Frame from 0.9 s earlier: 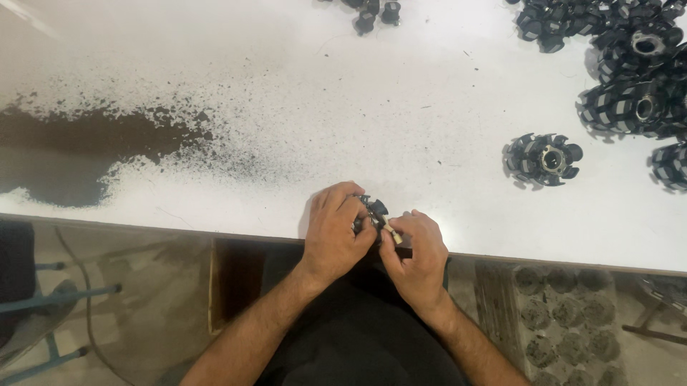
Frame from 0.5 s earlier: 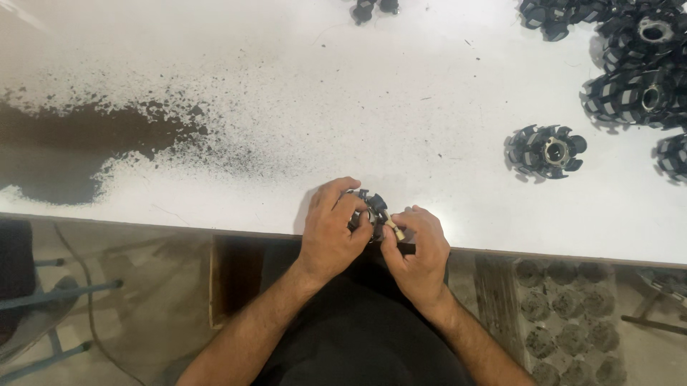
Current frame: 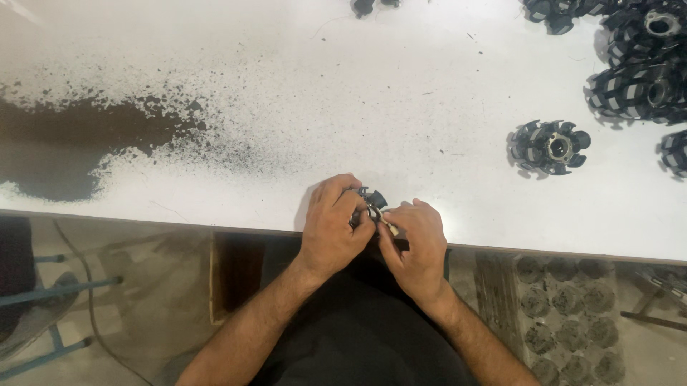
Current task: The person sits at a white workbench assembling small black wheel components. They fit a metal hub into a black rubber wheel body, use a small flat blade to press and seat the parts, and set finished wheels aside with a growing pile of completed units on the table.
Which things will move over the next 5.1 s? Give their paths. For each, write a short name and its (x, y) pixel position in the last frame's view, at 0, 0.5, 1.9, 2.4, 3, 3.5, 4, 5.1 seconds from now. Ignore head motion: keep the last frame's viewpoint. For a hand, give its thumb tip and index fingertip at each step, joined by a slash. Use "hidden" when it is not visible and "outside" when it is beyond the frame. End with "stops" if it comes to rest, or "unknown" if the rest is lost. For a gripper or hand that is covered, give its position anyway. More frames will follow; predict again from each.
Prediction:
small flat blade with pale handle: (391, 226) (389, 226) (388, 226) (388, 224) (388, 224) (387, 225) (390, 210) (390, 215)
left hand: (365, 213)/(362, 207) (363, 212)/(361, 208) (363, 213)/(360, 211) (365, 211)/(360, 208) (364, 211)/(360, 207) (364, 210)/(361, 207) (351, 201)/(353, 182) (352, 199)/(353, 189)
right hand: (382, 225)/(388, 215) (379, 222)/(382, 214) (379, 224)/(387, 215) (379, 223)/(386, 213) (378, 218)/(382, 210) (378, 217)/(380, 210) (384, 208)/(392, 201) (378, 213)/(384, 203)

